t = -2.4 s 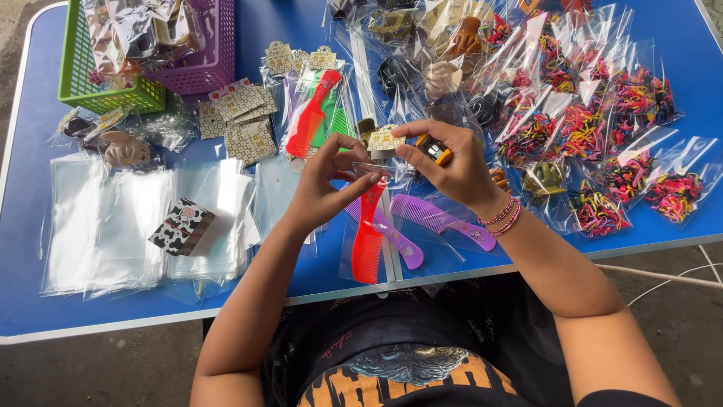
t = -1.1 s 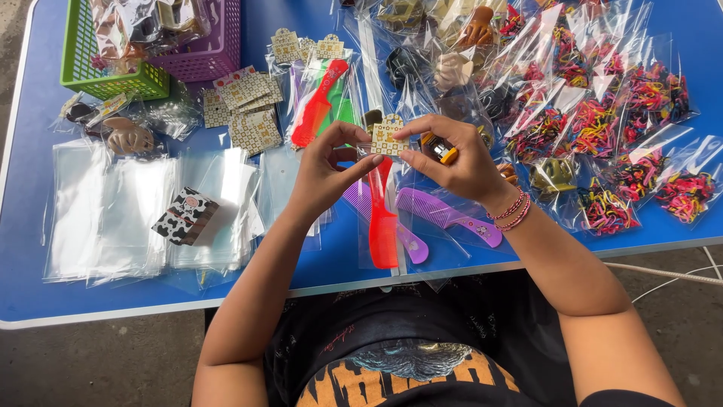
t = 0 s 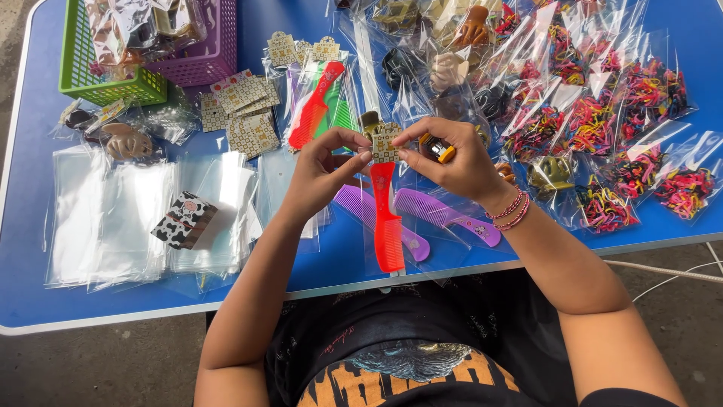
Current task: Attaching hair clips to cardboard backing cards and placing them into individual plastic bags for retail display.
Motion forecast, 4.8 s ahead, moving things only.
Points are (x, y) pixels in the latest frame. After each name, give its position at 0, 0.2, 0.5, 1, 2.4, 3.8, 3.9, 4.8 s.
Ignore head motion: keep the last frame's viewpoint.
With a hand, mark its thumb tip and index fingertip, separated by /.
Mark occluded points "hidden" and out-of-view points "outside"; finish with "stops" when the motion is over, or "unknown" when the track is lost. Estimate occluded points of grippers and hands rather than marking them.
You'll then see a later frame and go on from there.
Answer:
small yellow and black stapler: (438, 148) (439, 149) (437, 150) (442, 142) (470, 126) (433, 137) (434, 137) (441, 131)
gold patterned header card: (385, 145) (387, 144) (385, 145) (385, 144) (385, 148) (392, 158) (393, 157) (386, 152)
left hand: (370, 157)/(370, 144) (374, 162)/(370, 143) (375, 161)/(370, 148) (375, 163)/(368, 151) (374, 164)/(369, 154) (375, 172)/(377, 158) (375, 171)/(376, 157) (374, 170)/(372, 163)
right hand: (401, 149)/(397, 147) (400, 148)/(396, 145) (397, 152)/(394, 146) (403, 150)/(402, 124) (465, 168)/(437, 113) (401, 159)/(404, 134) (400, 161)/(403, 134) (400, 156)/(406, 125)

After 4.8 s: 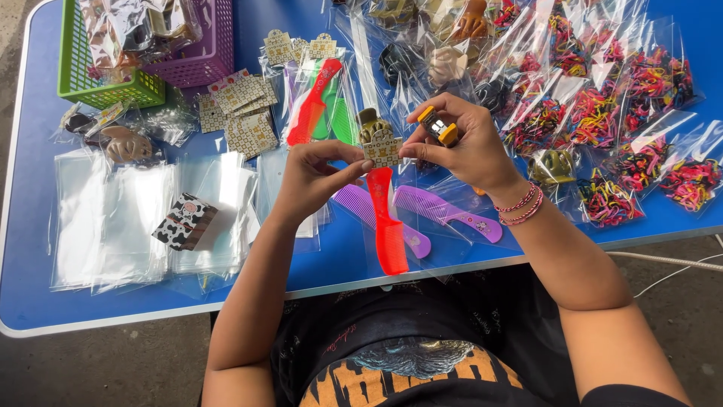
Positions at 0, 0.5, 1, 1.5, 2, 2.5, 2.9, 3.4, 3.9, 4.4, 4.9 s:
red comb in clear bag: (386, 223) (385, 225) (384, 224) (376, 246) (379, 256) stops
small yellow and black stapler: (438, 127) (427, 137) (428, 134) (430, 166) (420, 180) (424, 188) (421, 203) (420, 202) stops
gold patterned header card: (383, 149) (383, 151) (381, 151) (403, 177) (409, 190) (411, 195) stops
left hand: (372, 168)/(370, 160) (373, 167)/(370, 161) (372, 167)/(367, 163) (391, 187)/(386, 180) (400, 198)/(396, 190) (401, 200)/(398, 191) stops
right hand: (398, 152)/(403, 121) (396, 162)/(398, 136) (396, 159)/(400, 128) (415, 139)/(428, 167) (396, 166)/(393, 159) (393, 180)/(387, 150) (388, 185)/(384, 169) (391, 170)/(395, 179) (392, 160)/(408, 187) stops

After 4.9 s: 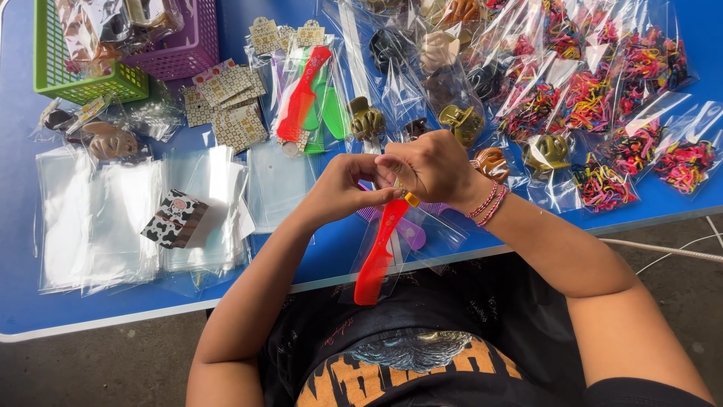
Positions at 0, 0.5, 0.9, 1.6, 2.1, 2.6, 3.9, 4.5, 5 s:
red comb in clear bag: (377, 251) (373, 232) (373, 223) (360, 223) (309, 214) (283, 192) (294, 103) stops
small yellow and black stapler: (410, 196) (434, 151) (441, 150) (440, 150) (437, 150) (436, 150) (431, 157) stops
gold patterned header card: (400, 188) (390, 158) (381, 148) (351, 150) (291, 135) (277, 90) (294, 37) stops
gold patterned header card: hidden hidden hidden hidden hidden hidden (225, 84) (226, 86) (253, 96)
left hand: (399, 195)/(396, 186) (378, 171)/(376, 160) (369, 159)/(366, 149) (347, 152)/(355, 144) (286, 131)/(323, 119) (271, 96)/(283, 95) (215, 133)/(210, 112) (237, 137)/(225, 125) (246, 109)/(246, 96)
right hand: (382, 156)/(401, 176) (462, 113)/(412, 127) (488, 119)/(418, 127) (488, 118)/(417, 128) (484, 120)/(414, 130) (476, 121)/(412, 132) (471, 134)/(410, 141) (466, 136)/(405, 143) (462, 117)/(408, 138)

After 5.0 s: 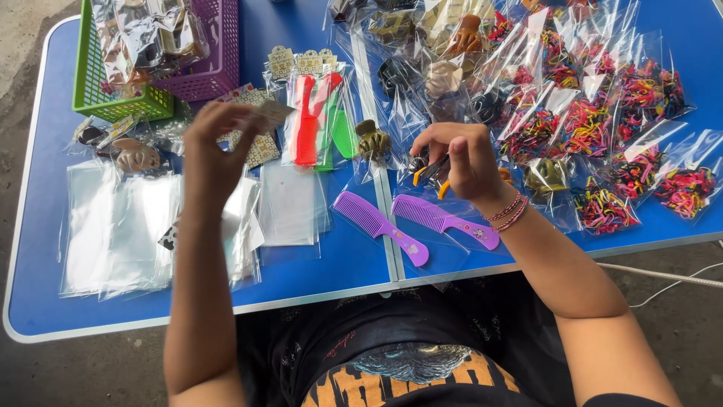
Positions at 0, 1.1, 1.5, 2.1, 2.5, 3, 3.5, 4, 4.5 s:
small yellow and black stapler: (433, 173) (443, 150) (431, 150) (428, 161) (426, 166) stops
gold patterned header card: (269, 114) (372, 165) (382, 179) (384, 186) (387, 195) (388, 197) (382, 185) (391, 191) (393, 195)
left hand: (263, 127)/(263, 114) (369, 167)/(362, 150) (371, 172)/(371, 153) (375, 181)/(378, 175) (381, 188)/(382, 185) (383, 189)/(386, 187) (375, 181)/(377, 176) (381, 187)/(382, 183) (384, 190)/(386, 188)
right hand: (462, 138)/(413, 156) (484, 92)/(401, 142) (396, 183)/(396, 154) (401, 191)/(385, 153) (404, 198)/(384, 160) (403, 199)/(386, 163) (395, 186)/(387, 162) (393, 192)/(388, 165) (393, 194)/(389, 167)

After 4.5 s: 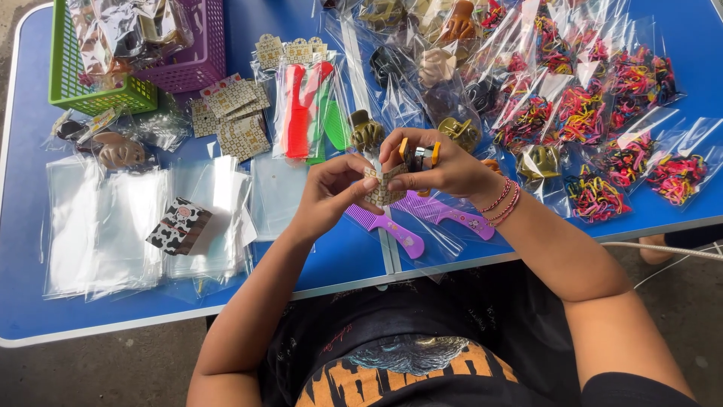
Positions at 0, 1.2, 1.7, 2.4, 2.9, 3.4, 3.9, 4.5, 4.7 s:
small yellow and black stapler: (419, 156) (438, 141) (415, 169) (416, 173) (425, 142) (429, 145) (423, 154) (419, 164) (418, 165)
gold patterned header card: (385, 185) (370, 150) (370, 167) (368, 169) (370, 162) (247, 103) (227, 83) hidden hidden
left hand: (376, 181)/(378, 178) (365, 170)/(361, 159) (372, 178)/(368, 166) (366, 174)/(367, 164) (360, 163)/(359, 152) (226, 109)/(218, 92) (232, 85)/(231, 74) (252, 47)/(267, 30) (229, 81)/(248, 66)
right hand: (385, 184)/(380, 157) (385, 153)/(407, 125) (368, 174)/(371, 156) (374, 172)/(373, 165) (381, 154)/(384, 130) (384, 146)/(389, 134) (385, 155)/(388, 144) (380, 165)/(383, 155) (379, 165)/(383, 157)

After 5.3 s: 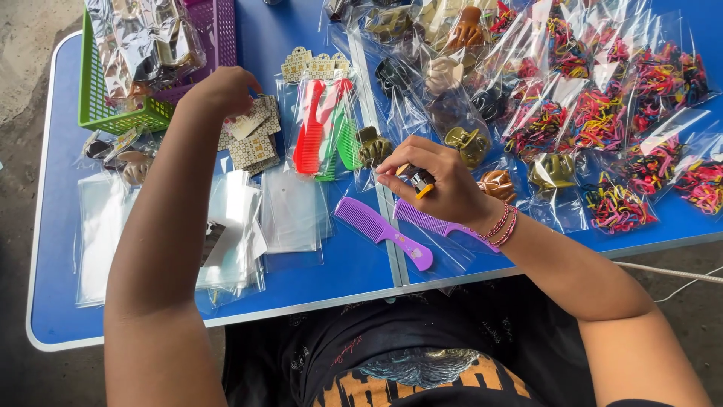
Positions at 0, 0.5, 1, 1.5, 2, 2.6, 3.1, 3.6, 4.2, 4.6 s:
small yellow and black stapler: (417, 181) (414, 180) (417, 176) (429, 169) (427, 172) (432, 177) (431, 171) (433, 181) (432, 171) (433, 175)
gold patterned header card: (249, 118) (246, 113) (283, 101) (380, 158) (379, 174) (388, 190) (385, 181) (390, 194) (382, 176) (389, 187)
left hand: (249, 107)/(260, 94) (252, 105)/(255, 99) (274, 91)/(276, 82) (365, 158)/(361, 146) (367, 173)/(371, 160) (381, 186)/(381, 181) (376, 184)/(375, 174) (384, 192)/(383, 185) (368, 177)/(368, 168) (379, 184)/(376, 177)
right hand: (380, 181)/(381, 173) (380, 181)/(381, 173) (380, 179)/(382, 167) (385, 174)/(388, 164) (387, 181)/(384, 179) (393, 198)/(392, 195) (392, 188)/(391, 188) (392, 209)/(392, 205) (389, 194)/(391, 186) (392, 199)/(395, 196)

